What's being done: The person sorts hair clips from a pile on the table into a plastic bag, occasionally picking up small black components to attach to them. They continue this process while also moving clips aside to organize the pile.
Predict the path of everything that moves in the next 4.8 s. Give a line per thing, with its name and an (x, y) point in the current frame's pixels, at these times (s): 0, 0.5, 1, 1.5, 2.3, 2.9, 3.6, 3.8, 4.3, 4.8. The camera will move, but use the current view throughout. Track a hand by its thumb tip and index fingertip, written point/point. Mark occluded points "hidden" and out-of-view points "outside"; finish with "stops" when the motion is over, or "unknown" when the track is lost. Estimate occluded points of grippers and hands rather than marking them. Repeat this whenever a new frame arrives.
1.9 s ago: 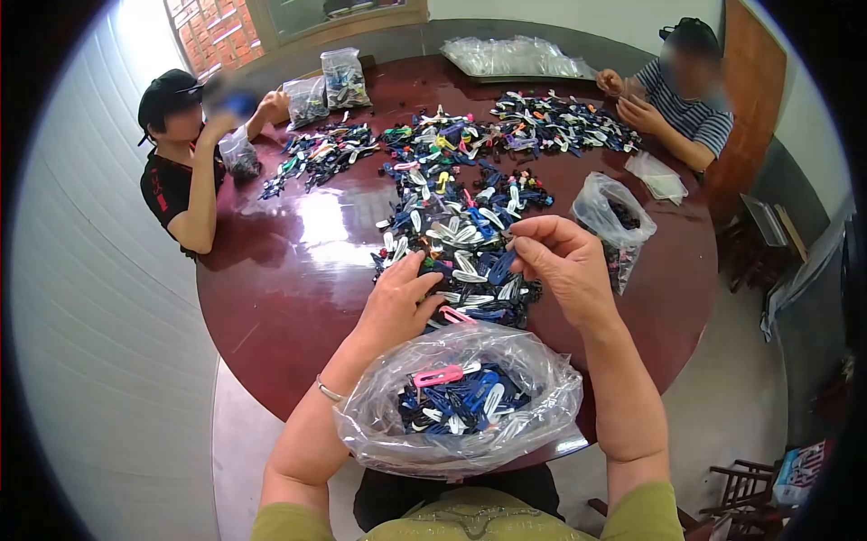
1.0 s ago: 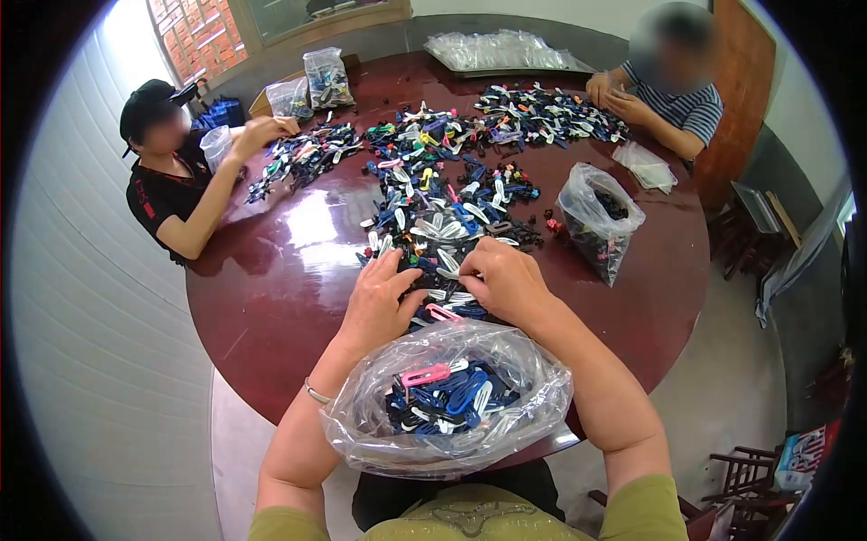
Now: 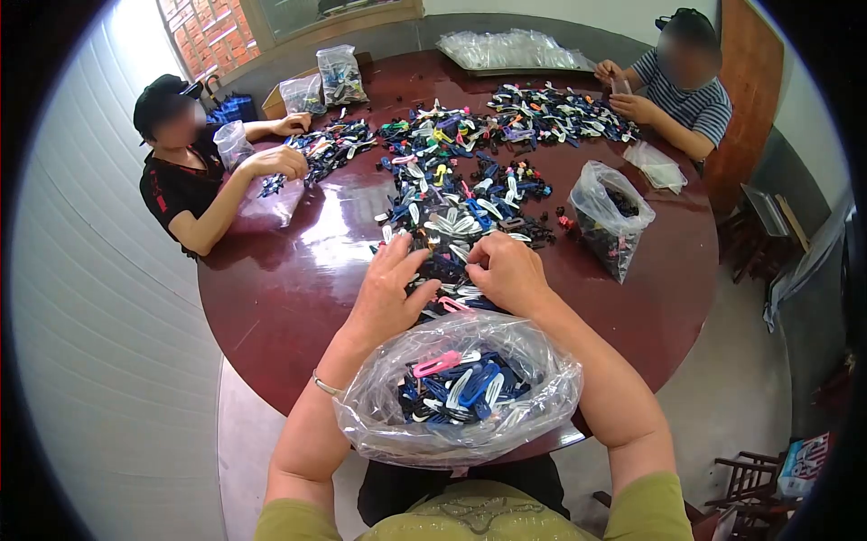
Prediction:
pink snap hair clip: (455, 307) (455, 307) (455, 307) (455, 307) (447, 272) (462, 268) (473, 374) stops
white snap hair clip: (461, 253) (464, 249) (468, 313) (471, 397) stops
left hand: (434, 288)/(423, 253) (439, 315)/(426, 254) (441, 287)/(397, 232) (425, 267)/(404, 234) (439, 295)/(433, 269) (432, 284)/(436, 266) (429, 276)/(428, 263) (424, 268)/(422, 255) (402, 273)/(396, 252) (420, 280)/(410, 247)
right hand: (470, 271)/(477, 260) (475, 262)/(481, 255) (500, 309)/(507, 303) (463, 301)/(470, 283) (451, 284)/(463, 273) (462, 252)/(464, 247) (454, 286)/(451, 265) (447, 291)/(444, 264) (442, 292)/(440, 279) (478, 248)/(478, 235)

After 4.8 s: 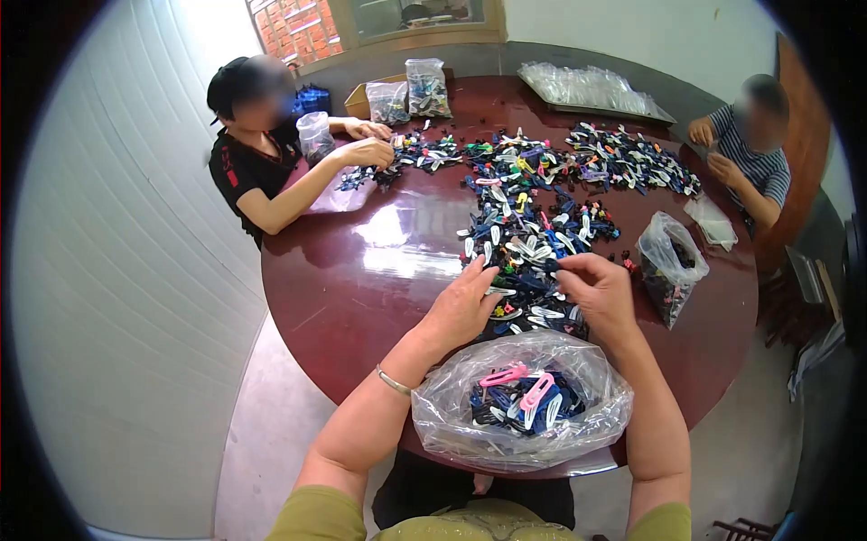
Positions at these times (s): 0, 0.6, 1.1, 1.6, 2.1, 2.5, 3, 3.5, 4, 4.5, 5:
dark blue snap hair clip: hidden hidden (561, 307) (580, 290) hidden hidden hidden hidden hidden hidden hidden
left hand: (497, 298)/(492, 266) (506, 340)/(484, 267) (511, 323)/(490, 261) (506, 322)/(491, 264) (506, 311)/(492, 263) stops
right hand: (558, 276)/(559, 265) (556, 329)/(562, 309) (555, 295)/(558, 290) (594, 280)/(599, 272) (578, 313)/(584, 302) (572, 326)/(584, 314) (582, 308)/(584, 302) (602, 282)/(597, 279) (570, 322)/(579, 313) (590, 279)/(594, 282) (550, 300)/(551, 288)

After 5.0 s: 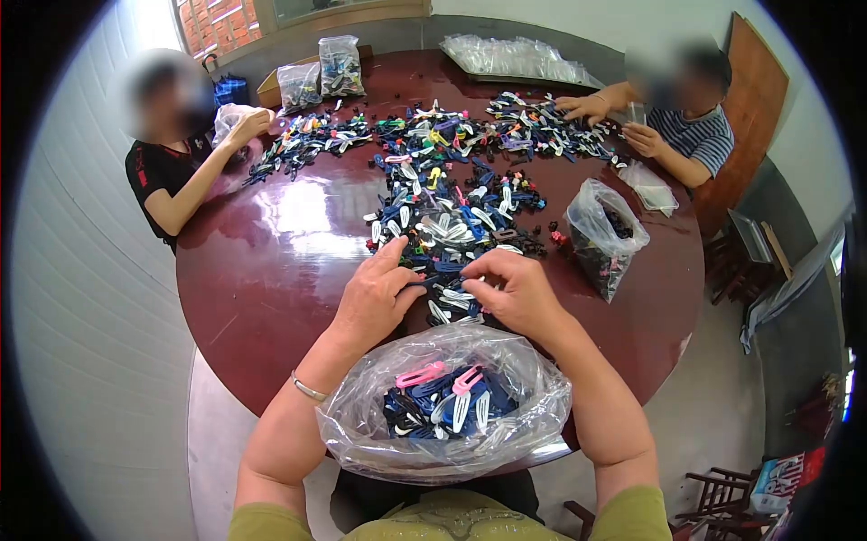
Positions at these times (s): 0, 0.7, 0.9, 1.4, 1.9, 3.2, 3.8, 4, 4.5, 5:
navy snap hair clip: (444, 280) (444, 272) (480, 291) hidden hidden hidden hidden hidden hidden hidden
white snap hair clip: hidden hidden hidden hidden hidden (472, 379) (438, 415) stops
left hand: (417, 292)/(414, 278) (421, 298)/(417, 286) (421, 294)/(417, 286) (429, 299)/(422, 292) (419, 289)/(413, 277) (415, 287)/(389, 249) (422, 279)/(428, 252) (427, 277)/(436, 253) (426, 276)/(432, 252) (415, 271)/(421, 245)
right hand: (467, 285)/(467, 271) (464, 271)/(465, 273) (500, 278)/(500, 285) (449, 296)/(450, 277) (501, 309)/(504, 303) (488, 338)/(491, 333) (485, 265)/(484, 260) (495, 271)/(499, 276) (454, 282)/(454, 263) (456, 273)/(457, 265)

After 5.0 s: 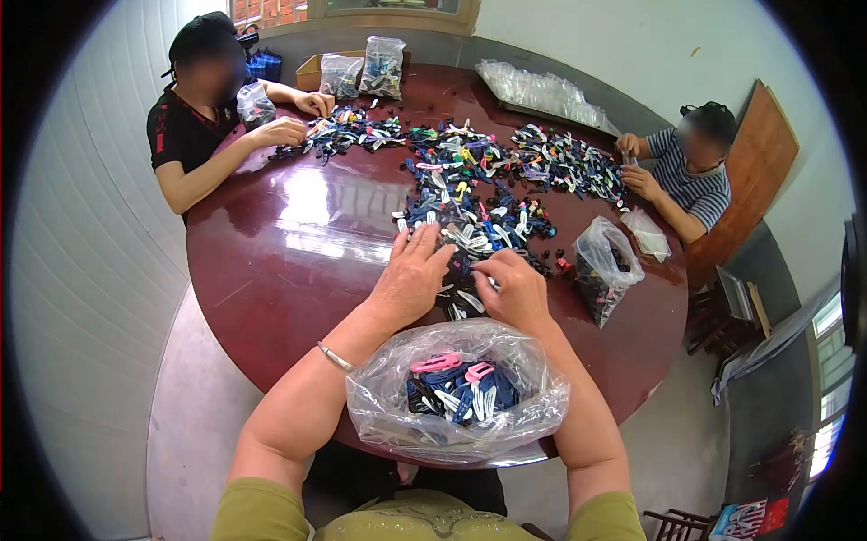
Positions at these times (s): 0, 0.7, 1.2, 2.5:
left hand: (439, 271)/(449, 248) (428, 274)/(415, 243) (434, 280)/(422, 243) (450, 285)/(446, 285)
right hand: (477, 278)/(480, 271) (525, 291)/(529, 275) (515, 287)/(520, 278) (535, 307)/(536, 299)

